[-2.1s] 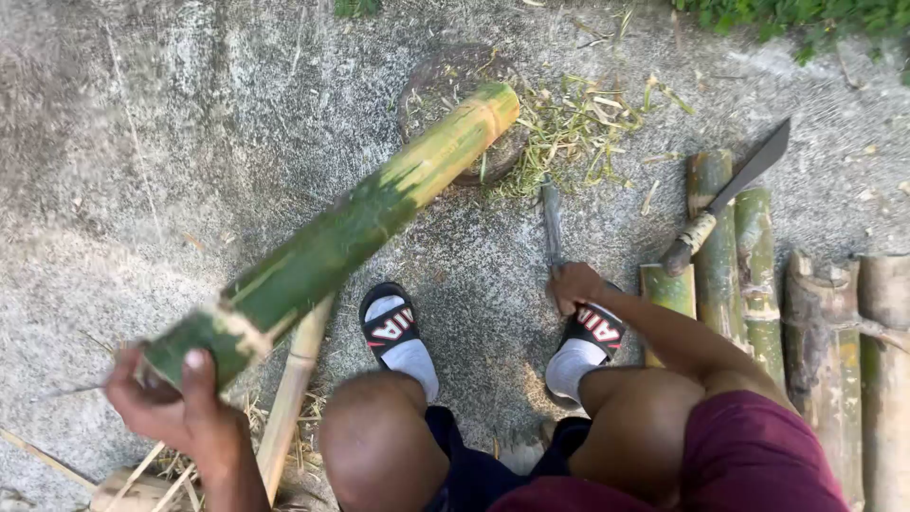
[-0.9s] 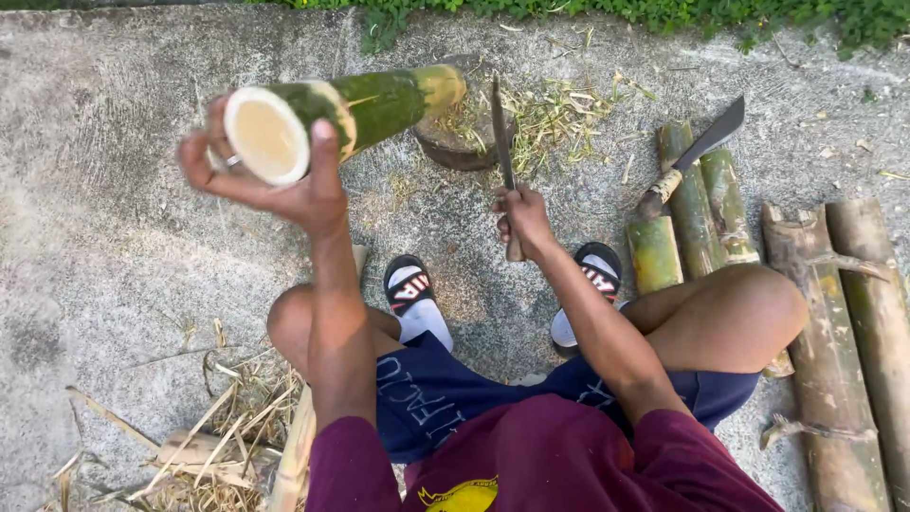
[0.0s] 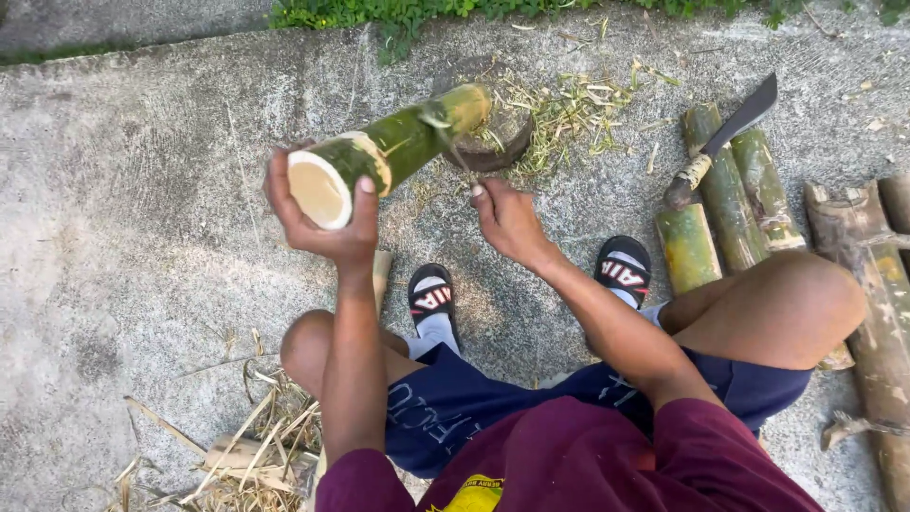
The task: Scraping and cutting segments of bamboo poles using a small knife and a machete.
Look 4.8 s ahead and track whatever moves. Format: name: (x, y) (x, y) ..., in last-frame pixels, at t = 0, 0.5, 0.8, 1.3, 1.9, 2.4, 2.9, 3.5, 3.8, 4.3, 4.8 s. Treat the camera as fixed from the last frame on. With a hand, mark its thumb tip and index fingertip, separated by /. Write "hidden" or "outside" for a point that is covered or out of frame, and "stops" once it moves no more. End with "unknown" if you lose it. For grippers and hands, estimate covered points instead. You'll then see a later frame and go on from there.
partly scraped green bamboo segment: (387, 149) (368, 133) (365, 126) (347, 131) (356, 127) (352, 126) (357, 131) (360, 130) (364, 124) (358, 134) (354, 127)
small narrow-bladed knife: (455, 151) (392, 129) (373, 127) (419, 132) (364, 125) (407, 129) (375, 141) (385, 135) (365, 133) (377, 136) (409, 124)
left hand: (356, 180)/(275, 153) (327, 162)/(243, 150) (333, 161)/(250, 143) (306, 162)/(236, 148) (312, 160)/(239, 142) (311, 168)/(238, 150) (299, 159)/(234, 147) (317, 157)/(239, 146) (312, 151)/(238, 144) (304, 160)/(233, 152) (295, 156)/(226, 153)
right hand: (479, 190)/(480, 197) (437, 181)/(439, 182) (428, 182)/(429, 174) (443, 165)/(452, 172) (417, 174)/(423, 171) (435, 163)/(438, 162) (420, 177)/(427, 180) (422, 171)/(428, 165) (426, 174)/(428, 171) (418, 181)/(425, 177) (437, 163)/(444, 162)

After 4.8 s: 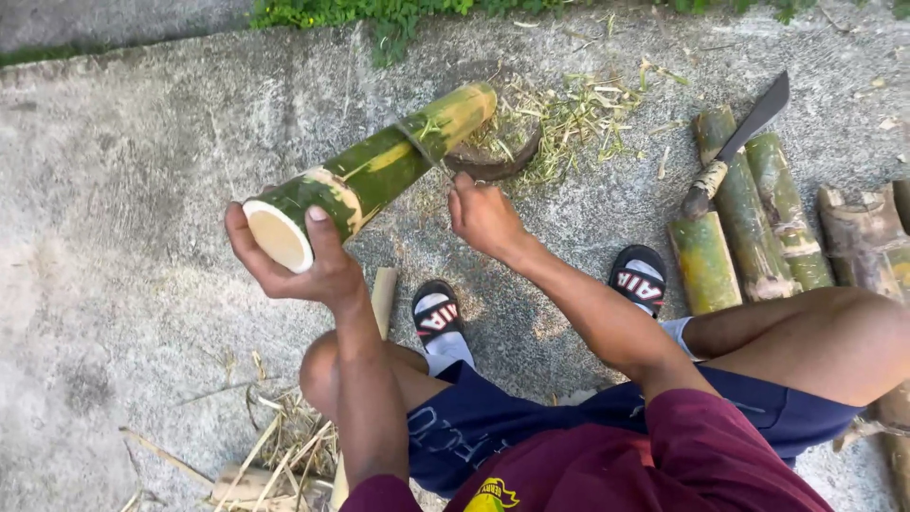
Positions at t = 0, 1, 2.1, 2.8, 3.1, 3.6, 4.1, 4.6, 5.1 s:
small narrow-bladed knife: (422, 151) (439, 154) (381, 172) (484, 123) (521, 163) (544, 218) (379, 171) (382, 176) (396, 179)
left hand: (308, 210)/(228, 209) (317, 214)/(235, 206) (312, 213)/(234, 205) (316, 205)/(236, 197) (301, 202)/(203, 199) (312, 218)/(224, 187) (345, 237)/(247, 210) (323, 230)/(236, 209) (319, 227)/(230, 206)
right hand: (454, 192)/(461, 190) (455, 202)/(453, 195) (443, 205)/(441, 197) (511, 163)/(512, 168) (528, 221)/(538, 217) (539, 225)/(537, 225) (441, 222)/(445, 231) (441, 215)/(444, 233) (434, 215)/(441, 226)

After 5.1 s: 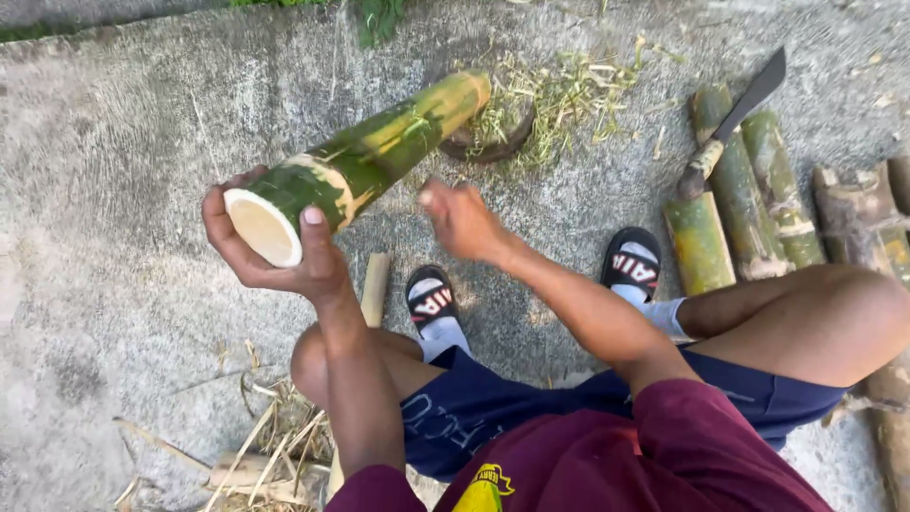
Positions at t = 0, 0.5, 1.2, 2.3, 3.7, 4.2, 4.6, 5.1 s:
small narrow-bladed knife: (384, 165) (447, 127) (421, 147) (402, 154) (408, 144) (430, 150) (477, 107) (460, 118)
left hand: (303, 210)/(211, 188) (289, 215)/(202, 194) (293, 221)/(208, 197) (303, 216)/(215, 186) (289, 209)/(203, 173) (304, 218)/(221, 175) stops
right hand: (424, 201)/(431, 213) (463, 147)/(463, 176) (448, 168)/(456, 191) (448, 186)/(447, 206) (448, 172)/(450, 194) (465, 182)/(466, 197) (498, 136)/(488, 161) (483, 147)/(480, 169)

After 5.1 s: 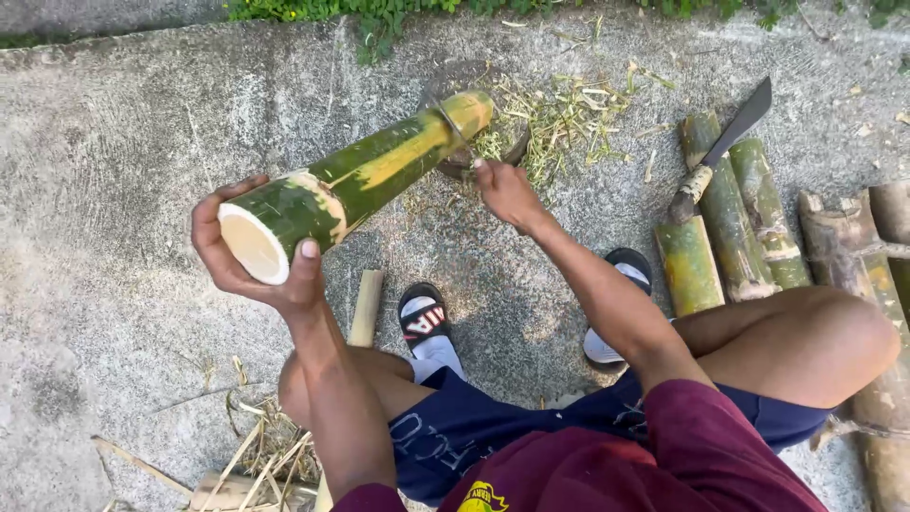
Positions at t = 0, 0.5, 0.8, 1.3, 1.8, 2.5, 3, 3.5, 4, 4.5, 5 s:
partly scraped green bamboo segment: (357, 178) (353, 180) (352, 176) (356, 176) (351, 180) (344, 172) (333, 185) (365, 192) (394, 181) stops
small narrow-bladed knife: (455, 131) (454, 137) (403, 165) (378, 175) (448, 143) (460, 123) (532, 207) (466, 158) (374, 179) (386, 163) (438, 153)
left hand: (298, 241)/(212, 193) (293, 227)/(204, 188) (293, 234)/(208, 196) (297, 237)/(211, 193) (291, 237)/(209, 196) (290, 228)/(201, 193) (253, 221)/(169, 211) (336, 241)/(235, 200) (363, 245)/(267, 204) (360, 251)/(268, 213) (367, 240)/(277, 207)
right hand: (478, 161)/(475, 182) (477, 170)/(467, 175) (433, 196)/(445, 223) (434, 216)/(439, 234) (476, 176)/(470, 192) (483, 159)/(490, 183) (521, 224)/(537, 210) (493, 230)/(497, 198) (450, 238)/(451, 222) (458, 224)/(459, 213) (471, 203)/(477, 199)

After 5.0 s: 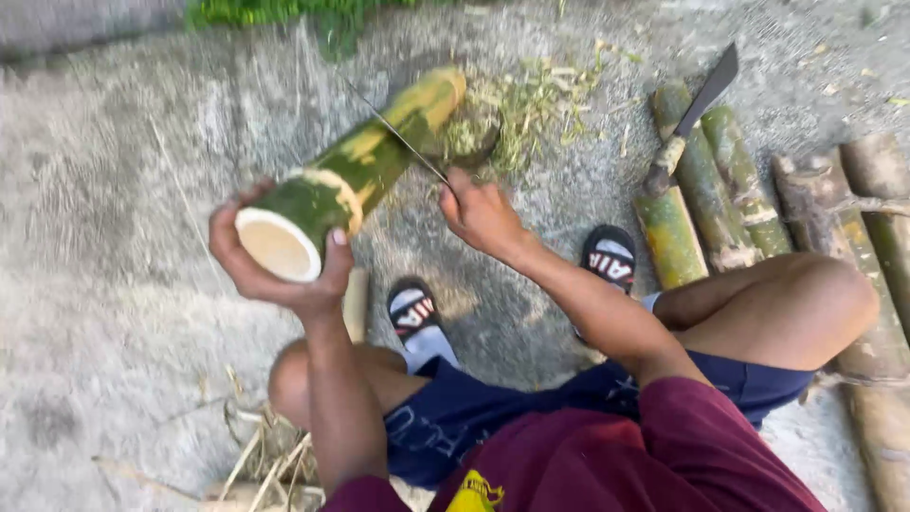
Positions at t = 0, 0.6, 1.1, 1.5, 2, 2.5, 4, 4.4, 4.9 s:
small narrow-bladed knife: (405, 142) (390, 138) (397, 153) (401, 145) (369, 167) (335, 163) (433, 119) (428, 125) (439, 111)
left hand: (333, 234)/(237, 208) (322, 230)/(227, 204) (329, 236)/(235, 206) (315, 236)/(221, 205) (324, 230)/(228, 199) (323, 238)/(233, 202) (308, 240)/(219, 203) (307, 238)/(216, 200) (305, 235)/(213, 197)
right hand: (443, 190)/(449, 185) (444, 189)/(445, 192) (436, 190)/(439, 185) (450, 190)/(447, 190) (425, 204)/(426, 199) (422, 207)/(429, 199) (470, 157)/(472, 161) (458, 156)/(460, 158) (475, 149)/(473, 158)

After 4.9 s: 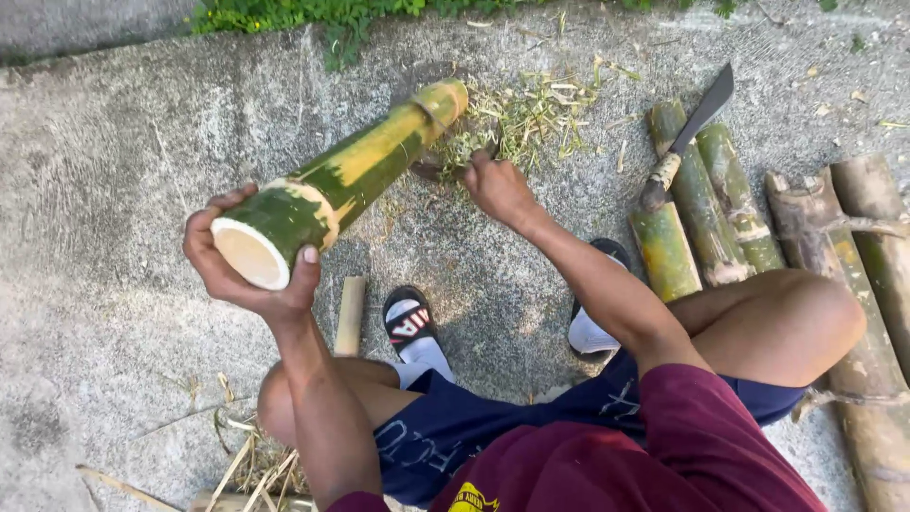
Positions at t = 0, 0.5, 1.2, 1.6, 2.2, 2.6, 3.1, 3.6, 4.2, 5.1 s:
partly scraped green bamboo segment: (343, 176) (346, 182) (335, 177) (336, 179) (319, 182) (318, 197) (321, 188) (330, 195) (335, 198) (339, 194)
small narrow-bladed knife: (439, 131) (438, 137) (440, 138) (451, 132) (486, 146) (473, 143) (456, 140) (336, 191) (349, 191) (340, 195)
left hand: (306, 251)/(217, 213) (305, 247)/(220, 212) (290, 244)/(206, 208) (292, 244)/(209, 211) (272, 248)/(191, 215) (247, 260)/(171, 223) (260, 246)/(180, 209) (275, 254)/(187, 233) (282, 253)/(201, 234) (295, 256)/(206, 228)
right hand: (474, 168)/(472, 176) (482, 175)/(479, 184) (467, 173)/(460, 176) (470, 165)/(468, 169) (503, 171)/(509, 176) (494, 174)/(494, 179) (486, 180)/(492, 183) (407, 237)/(409, 227) (426, 230)/(426, 222) (419, 234)/(419, 224)

